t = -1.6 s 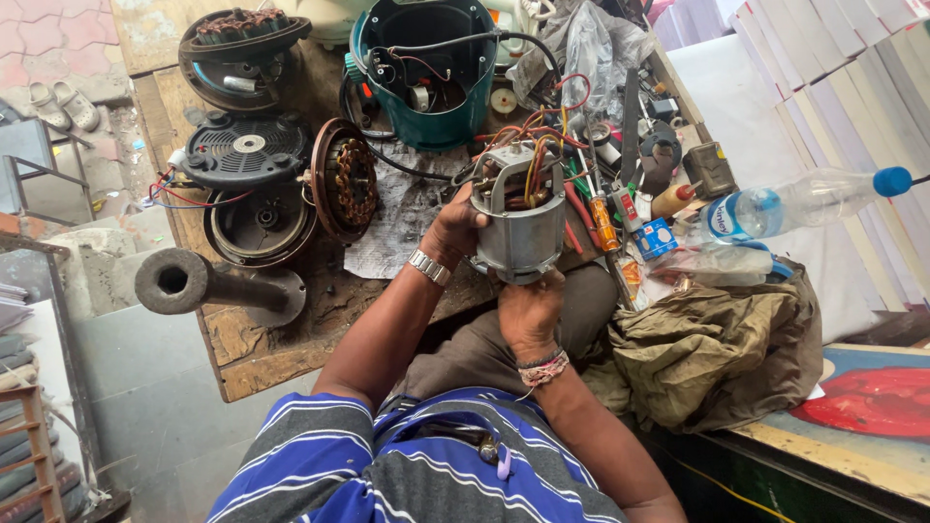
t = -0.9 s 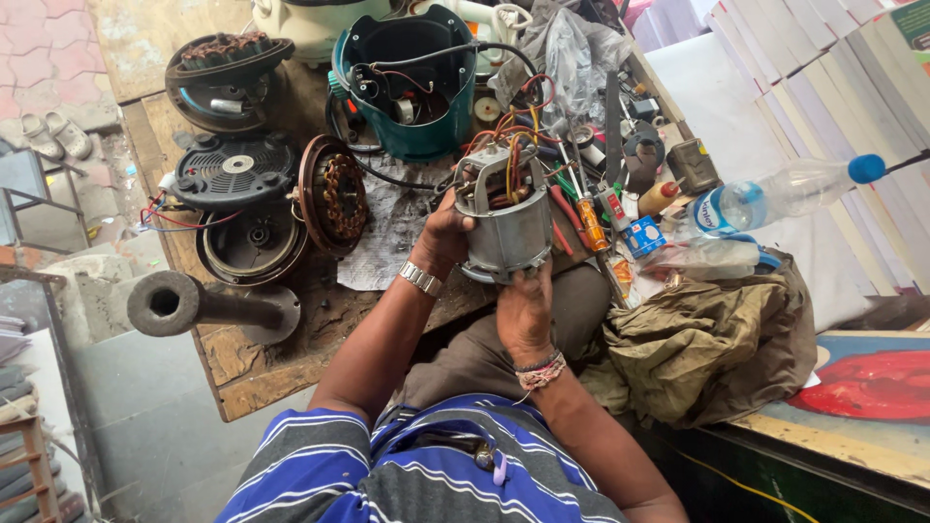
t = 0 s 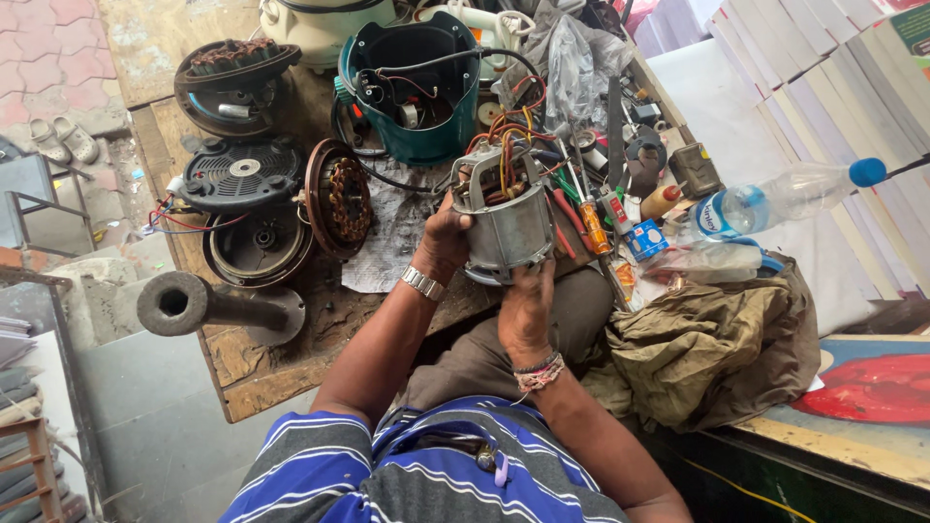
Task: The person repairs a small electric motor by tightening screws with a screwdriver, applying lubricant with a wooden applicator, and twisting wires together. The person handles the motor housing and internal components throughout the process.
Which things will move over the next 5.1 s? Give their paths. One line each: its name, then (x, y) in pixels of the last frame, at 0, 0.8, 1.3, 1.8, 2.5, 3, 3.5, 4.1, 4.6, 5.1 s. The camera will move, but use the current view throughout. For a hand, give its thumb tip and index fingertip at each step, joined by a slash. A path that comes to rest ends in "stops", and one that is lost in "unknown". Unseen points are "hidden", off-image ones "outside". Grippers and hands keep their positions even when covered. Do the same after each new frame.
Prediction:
silver electric motor: (504, 212) (483, 182) (479, 165) (477, 164) (480, 164) (479, 162) (481, 158) (483, 161) (477, 174) (482, 172)
tan oil bottle with red nozzle cap: (658, 202) (658, 202) (674, 193) (632, 229) (545, 220) (547, 220) (546, 223) (557, 224) (608, 241) (585, 236)
red, orange and yellow motor wires: (509, 134) (458, 115) (433, 99) (424, 95) (426, 101) (428, 98) (430, 96) (434, 99) (434, 116) (436, 121)
left hand: (462, 222)/(490, 166) (459, 185)/(453, 140) (475, 167)/(411, 118) (492, 155)/(413, 115) (498, 153)/(413, 114) (496, 153)/(414, 114) (497, 153)/(416, 114) (497, 154)/(419, 113) (454, 147)/(458, 148) (446, 142)/(465, 141)
right hand: (535, 278)/(538, 232) (655, 225)/(700, 218) (658, 196)/(689, 190) (612, 241)/(686, 205) (522, 230)/(563, 199) (523, 233)/(569, 203) (522, 236)/(576, 200) (531, 236)/(592, 201) (584, 253)/(654, 236) (557, 247)/(617, 224)

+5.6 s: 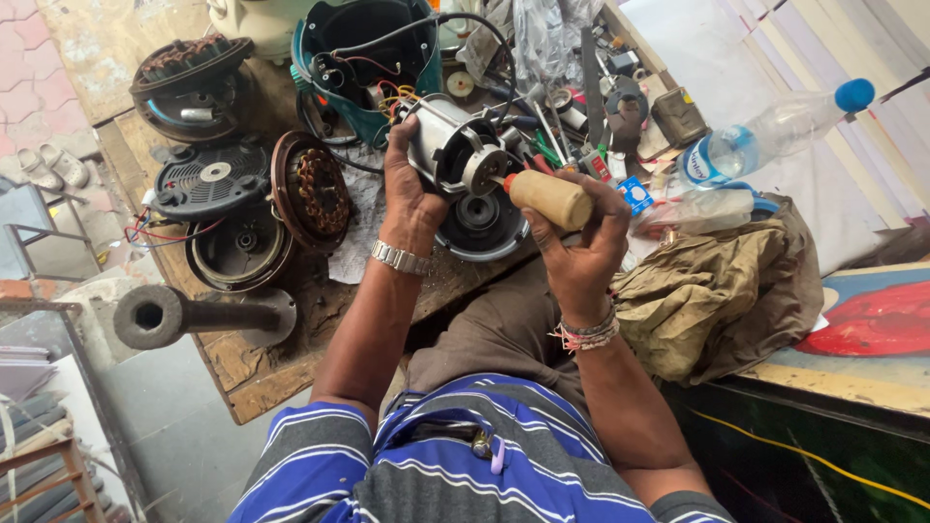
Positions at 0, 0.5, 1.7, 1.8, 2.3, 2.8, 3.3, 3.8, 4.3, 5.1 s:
silver electric motor: (453, 145) (453, 145) (445, 152) (445, 150) (437, 150) (454, 151) (453, 155) (456, 159) stops
tan oil bottle with red nozzle cap: (548, 198) (559, 194) (681, 152) (682, 148) (640, 161) stops
red, orange and yellow motor wires: (395, 99) (396, 98) (403, 95) (402, 89) (396, 89) (403, 79) (392, 77) (403, 84) (403, 92) (405, 95)
left hand: (412, 120)/(436, 118) (411, 119)/(433, 116) (404, 122)/(431, 115) (407, 123)/(433, 115) (397, 126)/(417, 115) (423, 144)/(414, 118) (445, 162)/(391, 107) (460, 169)/(389, 112) (449, 163)/(390, 118) (449, 166)/(390, 120)
right hand: (528, 215)/(586, 183) (536, 209)/(595, 178) (691, 159)/(702, 168) (672, 158)/(718, 146) (646, 172)/(687, 141) (472, 215)/(523, 164) (460, 224)/(520, 178) (501, 219)/(555, 173) (519, 216)/(554, 167) (523, 215)/(543, 168)

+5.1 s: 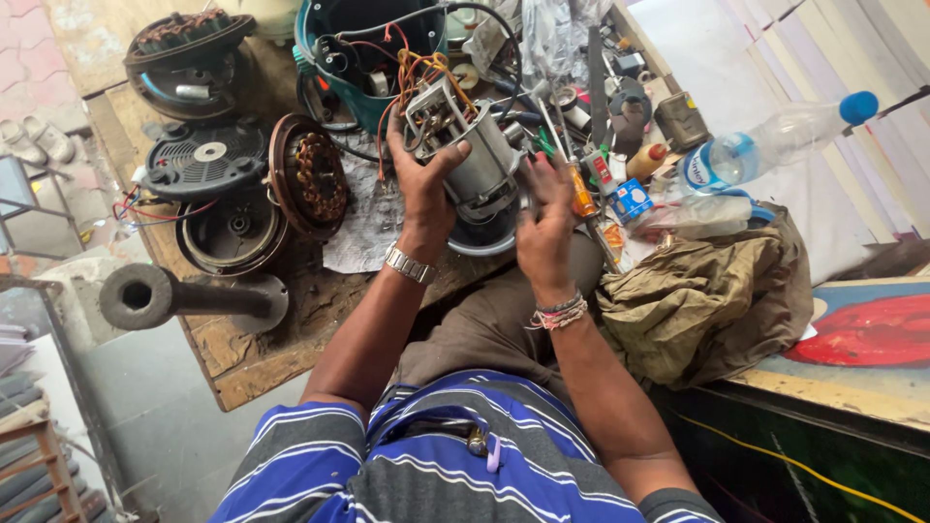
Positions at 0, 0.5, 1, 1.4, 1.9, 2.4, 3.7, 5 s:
silver electric motor: (465, 150) (468, 149) (459, 151) (464, 163) (467, 189) (483, 196) (489, 201) (491, 199)
tan oil bottle with red nozzle cap: (647, 160) (647, 160) (647, 160) (652, 159) (671, 146) (600, 131) (516, 152) (529, 146)
red, orange and yellow motor wires: (421, 76) (426, 72) (418, 65) (427, 71) (444, 98) (454, 106) (456, 102) (461, 102)
left hand: (462, 151)/(403, 101) (465, 153)/(407, 106) (443, 137)/(417, 114) (446, 150)/(424, 131) (433, 176)/(460, 160) (453, 189)/(466, 148) (468, 187)/(476, 144) (468, 186)/(478, 146)
right hand: (532, 206)/(556, 159) (539, 201)/(574, 157) (655, 187)/(715, 161) (634, 180)/(668, 157) (657, 147)/(690, 139) (571, 151)/(620, 109) (509, 178)/(516, 131) (513, 173)/(528, 126)

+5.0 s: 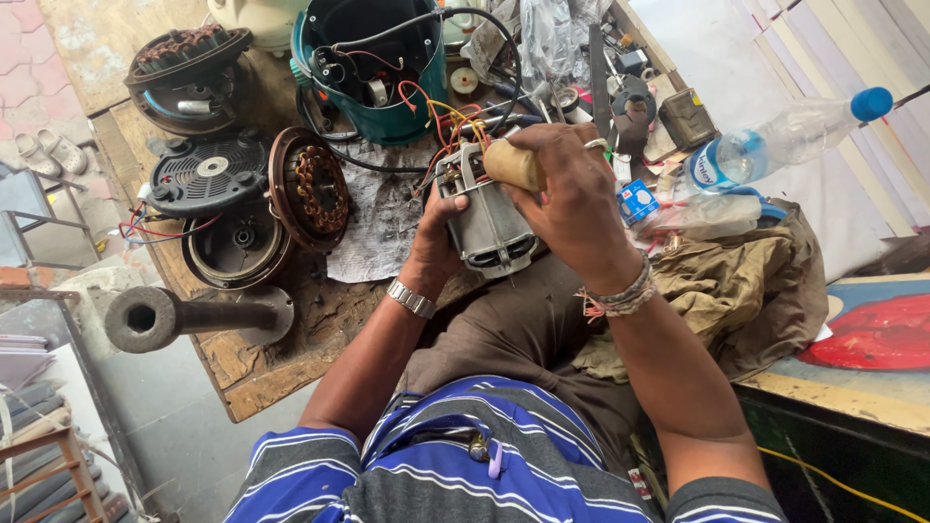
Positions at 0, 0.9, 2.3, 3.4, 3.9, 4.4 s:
silver electric motor: (485, 211) (454, 174) (456, 184) stops
tan oil bottle with red nozzle cap: (513, 164) (682, 149) (653, 171) stops
left hand: (461, 200)/(471, 158) (407, 153)/(451, 142) (406, 175)/(454, 162) stops
right hand: (503, 187)/(514, 141) (673, 155)/(718, 138) (483, 219)/(454, 135) (488, 224)/(444, 140) (484, 216)/(442, 138) (489, 218)/(451, 135)

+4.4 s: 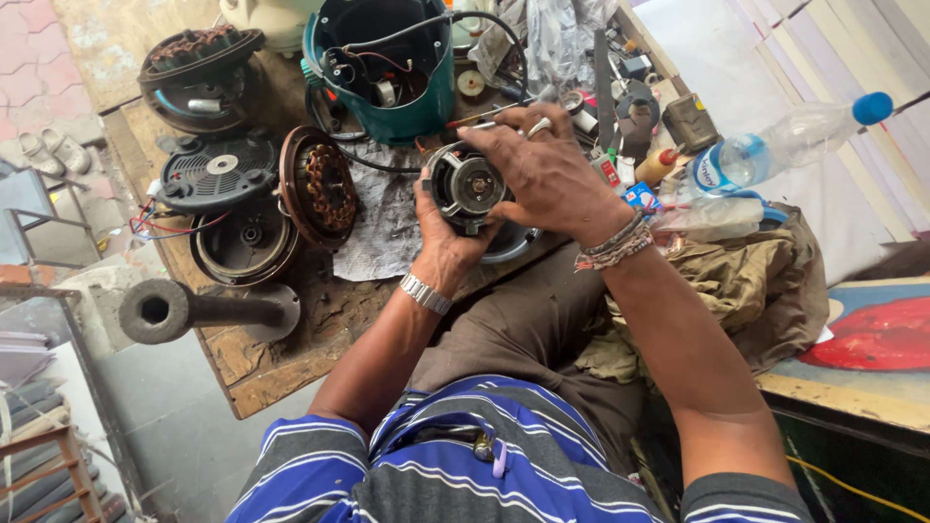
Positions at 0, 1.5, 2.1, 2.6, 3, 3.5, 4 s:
silver electric motor: (468, 185) (490, 166) (508, 188) stops
round black plastic cover: (507, 243) (507, 243) (507, 243) (507, 243) (507, 243) (482, 218) (494, 204)
red, orange and yellow motor wires: hidden (458, 115) (489, 130) (458, 146) stops
left hand: (417, 173)/(463, 165) (507, 198)/(408, 119) (489, 231)/(437, 142) (473, 297)/(468, 262) (423, 249)/(413, 223) (425, 210)/(419, 202) (485, 241)/(471, 254)
right hand: (496, 217)/(462, 133) (557, 248)/(586, 205) (538, 254)/(552, 218) (467, 271)/(441, 262) (534, 261)/(537, 239) (509, 271)/(523, 247) (555, 202)/(567, 180)

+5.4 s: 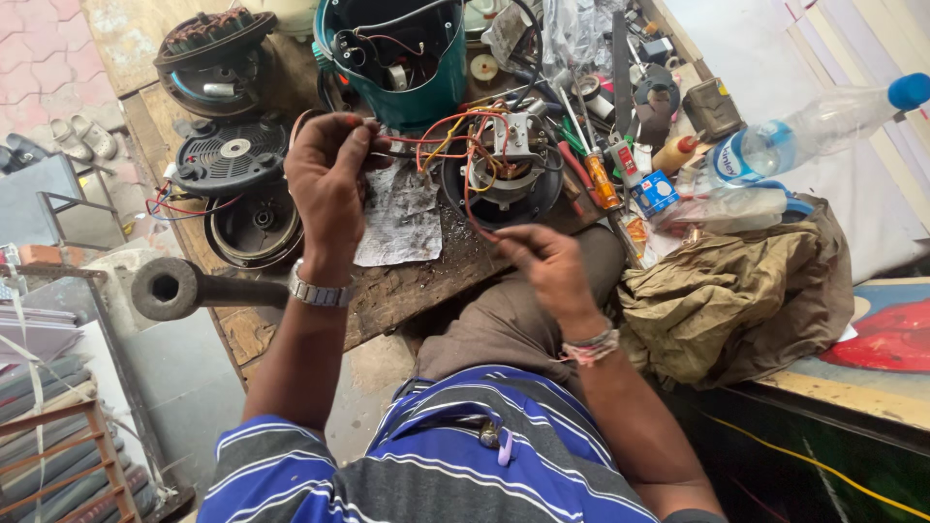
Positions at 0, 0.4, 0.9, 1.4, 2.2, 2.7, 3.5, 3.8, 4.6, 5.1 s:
red, orange and yellow motor wires: (453, 145) (472, 144) (486, 140) (483, 142) (458, 147) (463, 146) (469, 144) (482, 145) (486, 157) (500, 174)
left hand: (363, 129)/(361, 119) (347, 135)/(353, 128) (345, 128)/(345, 117) (348, 131)/(351, 121) (356, 145)/(354, 137) (362, 149)/(361, 141) (363, 152)/(363, 143) (389, 164)/(389, 155) (388, 161)/(387, 152) (495, 283)/(502, 272)
right hand: (507, 247)/(500, 238) (637, 174)/(635, 163) (628, 180)/(637, 169) (611, 188)/(621, 178) (497, 265)/(487, 252) (481, 233)/(480, 204) (548, 182)/(555, 133) (561, 183)/(573, 124) (564, 229)/(568, 200) (509, 244)/(502, 220)

